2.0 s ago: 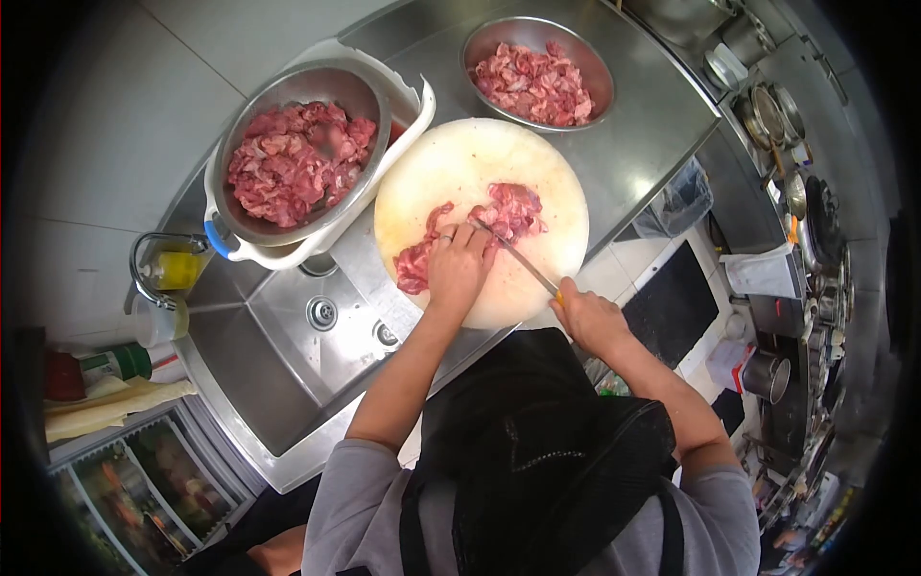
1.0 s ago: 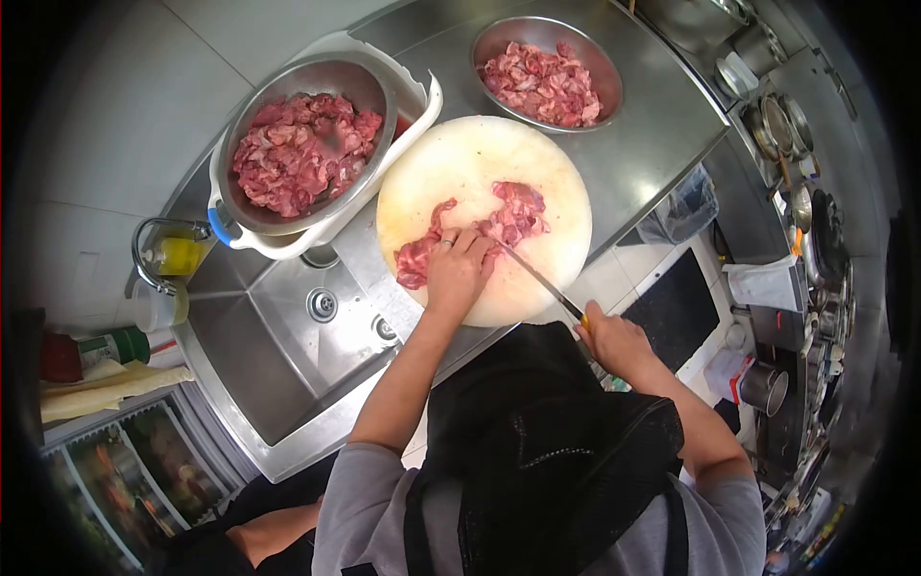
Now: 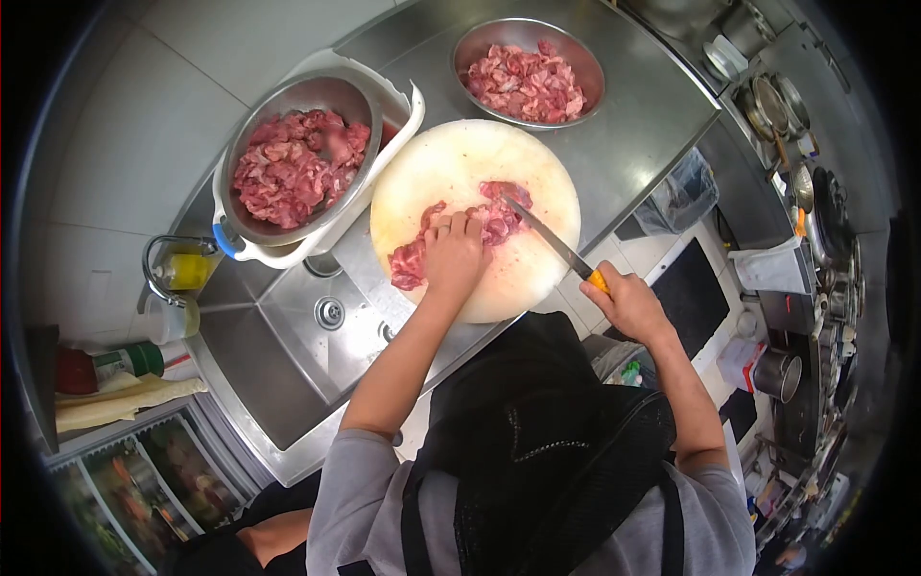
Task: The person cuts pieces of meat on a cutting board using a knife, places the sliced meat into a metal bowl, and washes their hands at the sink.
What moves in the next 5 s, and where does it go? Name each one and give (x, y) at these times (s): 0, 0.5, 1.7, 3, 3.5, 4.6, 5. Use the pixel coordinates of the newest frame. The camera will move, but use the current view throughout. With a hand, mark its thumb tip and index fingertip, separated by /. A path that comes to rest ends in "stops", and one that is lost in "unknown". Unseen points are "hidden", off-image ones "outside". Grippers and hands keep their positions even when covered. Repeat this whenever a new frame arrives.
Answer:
knife with yellow handle: (563, 249) (586, 237) (537, 256) (505, 246) (513, 254) (535, 268) (527, 263)
left hand: (484, 242)/(477, 225) (495, 190)/(485, 192) (481, 237)/(477, 215) (483, 240)/(476, 231) (479, 241)/(476, 231) (480, 246)/(474, 243) (483, 241)/(475, 233)
right hand: (584, 288)/(603, 281) (600, 279)/(619, 277) (565, 298)/(580, 289) (528, 281)/(545, 275) (538, 294)/(555, 287) (564, 305)/(582, 297) (555, 300)/(571, 292)

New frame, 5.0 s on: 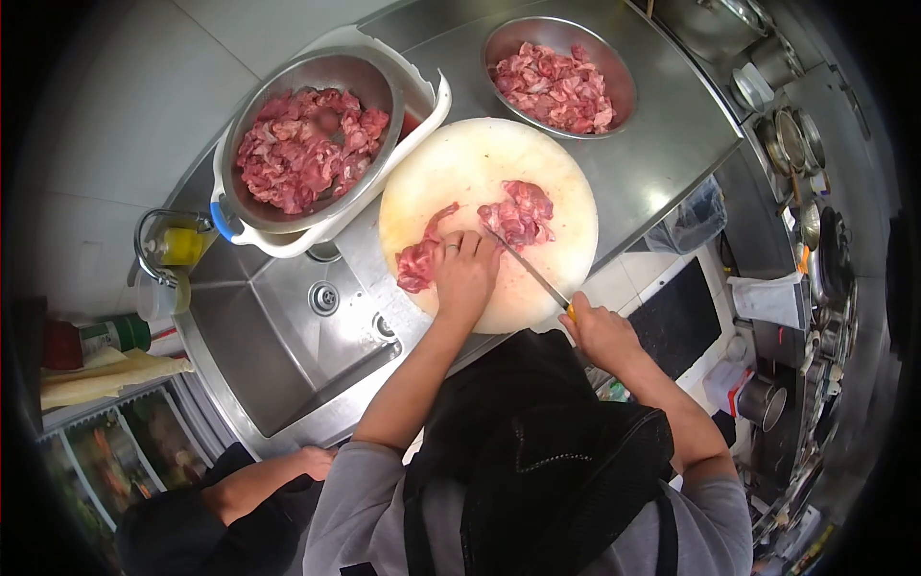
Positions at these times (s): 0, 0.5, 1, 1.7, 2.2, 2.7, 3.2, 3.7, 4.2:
knife with yellow handle: (540, 278) (539, 276) (573, 289) (579, 261) (564, 271) (550, 281) (586, 259) (579, 267) (578, 264)
raw meat piece: (494, 246) (491, 238) (491, 255) (471, 255) hidden hidden hidden hidden hidden
long raw meat piece: (416, 264) (416, 264) (416, 264) (440, 242) (449, 238) (446, 241) (440, 213) (432, 233) (429, 237)
left hand: (497, 251)/(491, 242) (494, 250)/(492, 243) (493, 266)/(485, 254) (466, 258)/(452, 241) (463, 233)/(453, 227) (450, 251)/(438, 237) (424, 214)/(430, 202) (431, 234)/(415, 211) (425, 228)/(425, 217)
right hand: (564, 319)/(581, 312) (563, 316)/(580, 310) (602, 332)/(618, 323) (595, 308)/(613, 300) (582, 321)/(601, 314) (574, 320)/(592, 310) (602, 314)/(617, 312) stops

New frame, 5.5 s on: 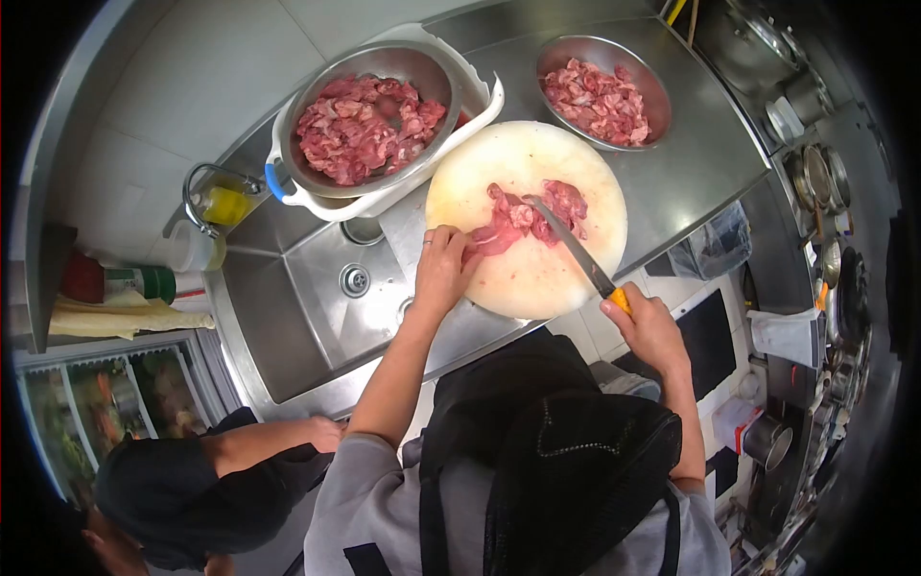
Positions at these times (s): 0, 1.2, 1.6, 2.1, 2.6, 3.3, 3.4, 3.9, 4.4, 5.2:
knife with yellow handle: (584, 259) (547, 289) (545, 278) (531, 274) (530, 276) (572, 259) (579, 260) (553, 274) (530, 287) (530, 295)
long raw meat piece: (489, 238) (496, 235) (478, 245) (480, 245) (467, 268) (495, 233) (486, 239) stops
left hand: (478, 262)/(470, 236) (494, 245)/(491, 237) (478, 256)/(472, 237) (469, 258)/(467, 247) (473, 270)/(468, 264) (489, 243)/(482, 234) (474, 260)/(470, 247) (483, 267)/(479, 255) (488, 252)/(485, 241) (485, 253)/(484, 248)
right hand: (603, 305)/(622, 303) (571, 332)/(587, 328) (568, 316)/(583, 311) (554, 312)/(568, 306) (551, 312)/(564, 309) (591, 293)/(608, 289) (594, 299)/(611, 295) (572, 311)/(590, 308) (545, 322)/(561, 316) (542, 330)/(559, 326)

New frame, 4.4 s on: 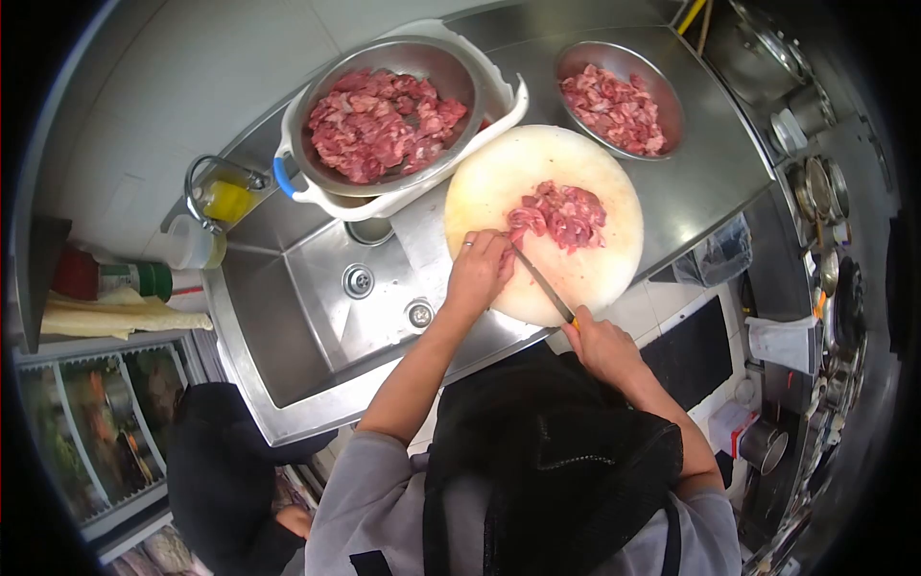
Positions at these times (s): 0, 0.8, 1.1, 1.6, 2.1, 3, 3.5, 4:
knife with yellow handle: (551, 294) (550, 302) (550, 303) (551, 302) (643, 280) (685, 261) (684, 256) (677, 240)
long raw meat piece: (509, 248) (512, 247) (502, 266) (465, 256) hidden hidden hidden hidden
bunch of sliced meat: (563, 215) (563, 215) (563, 215) (563, 215) (572, 215) (609, 81) (638, 113) hidden
small meat scraps: hidden hidden hidden hidden hidden (581, 236) (587, 235) (612, 198)
left hand: (509, 258)/(508, 246) (506, 259)/(506, 254) (503, 266)/(505, 260) (490, 251)/(485, 247) (596, 248)/(591, 190) (642, 70)/(634, 61) (560, 223)/(558, 193) (565, 209)/(570, 199)
right hand: (566, 329)/(581, 323) (563, 337)/(578, 333) (566, 342)/(582, 338) (570, 343)/(586, 340) (648, 330)/(662, 332) (688, 299)/(695, 304) (690, 294)/(698, 297) (686, 275)/(694, 276)

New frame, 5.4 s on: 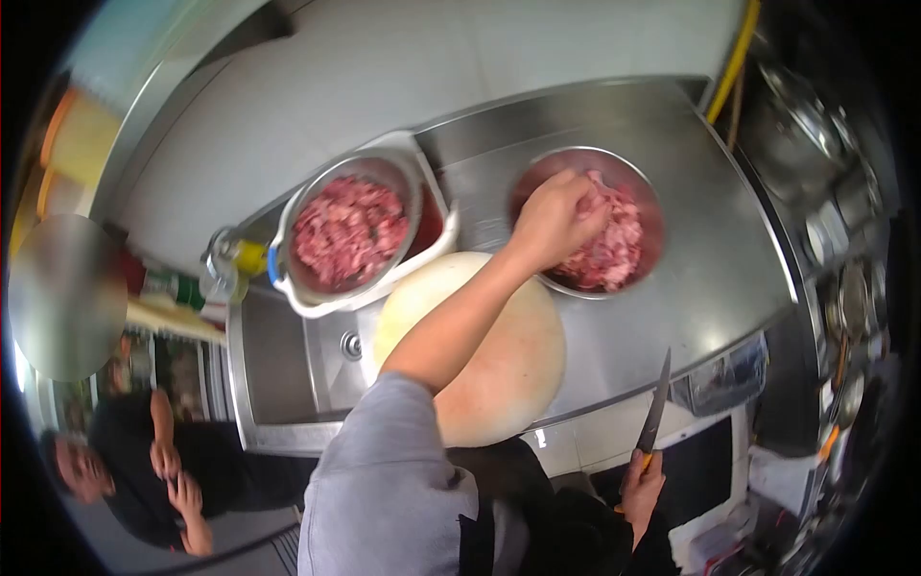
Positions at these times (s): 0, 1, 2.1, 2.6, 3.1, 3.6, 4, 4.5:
knife with yellow handle: (653, 418) (536, 402) (518, 413) (526, 417) (519, 411) (470, 410) stops
small round meat piece: hidden hidden (306, 197) (460, 351) (444, 358) (449, 359) stops
left hand: (595, 209)/(582, 207) (313, 219)/(316, 212) (306, 198)/(302, 186) (446, 350)/(433, 347) (422, 360)/(419, 352) (434, 370)/(432, 362) stops
right hand: (637, 452)/(638, 463) (529, 447)/(546, 450) (513, 456)/(531, 467) (516, 462)/(535, 466) (511, 456)/(531, 460) (473, 449)/(493, 449) (467, 451)/(486, 453) (466, 445)/(482, 443)

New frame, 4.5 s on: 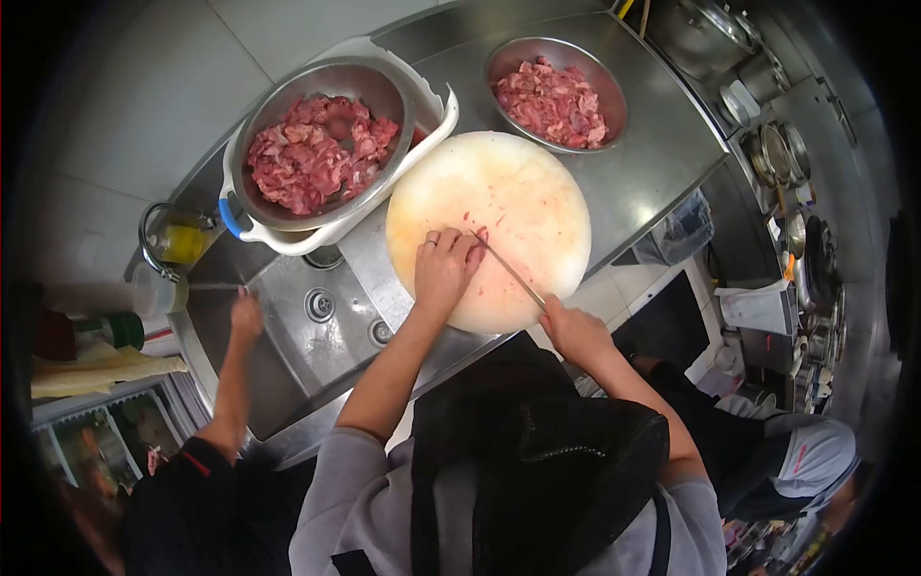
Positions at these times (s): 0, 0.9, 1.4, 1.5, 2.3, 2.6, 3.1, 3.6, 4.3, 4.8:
knife with yellow handle: (521, 281) (581, 261) (578, 259) (578, 255) (576, 255) (581, 261) (582, 255) (588, 262) (563, 255) (579, 252)
small round meat piece: (476, 246) (481, 249) (442, 242) stops
fatty raw meat chunk: hidden hidden hidden hidden hidden hidden hidden hidden (321, 127) (461, 226)
left hand: (480, 251)/(475, 245) (485, 253)/(484, 238) (450, 240)/(447, 233) (424, 223)/(419, 214) (286, 126)/(281, 120) (299, 138)/(286, 114) (323, 174)/(326, 158) (335, 194)/(330, 185) (309, 108)/(302, 120) (462, 190)/(446, 181)
right hand: (540, 317)/(552, 310) (597, 302)/(609, 299) (596, 299)/(608, 296) (596, 295)/(607, 292) (595, 298)/(608, 292) (597, 302)/(608, 296) (598, 299)/(609, 292) (603, 304)/(613, 300) (585, 288)/(597, 283) (597, 289)/(610, 287)

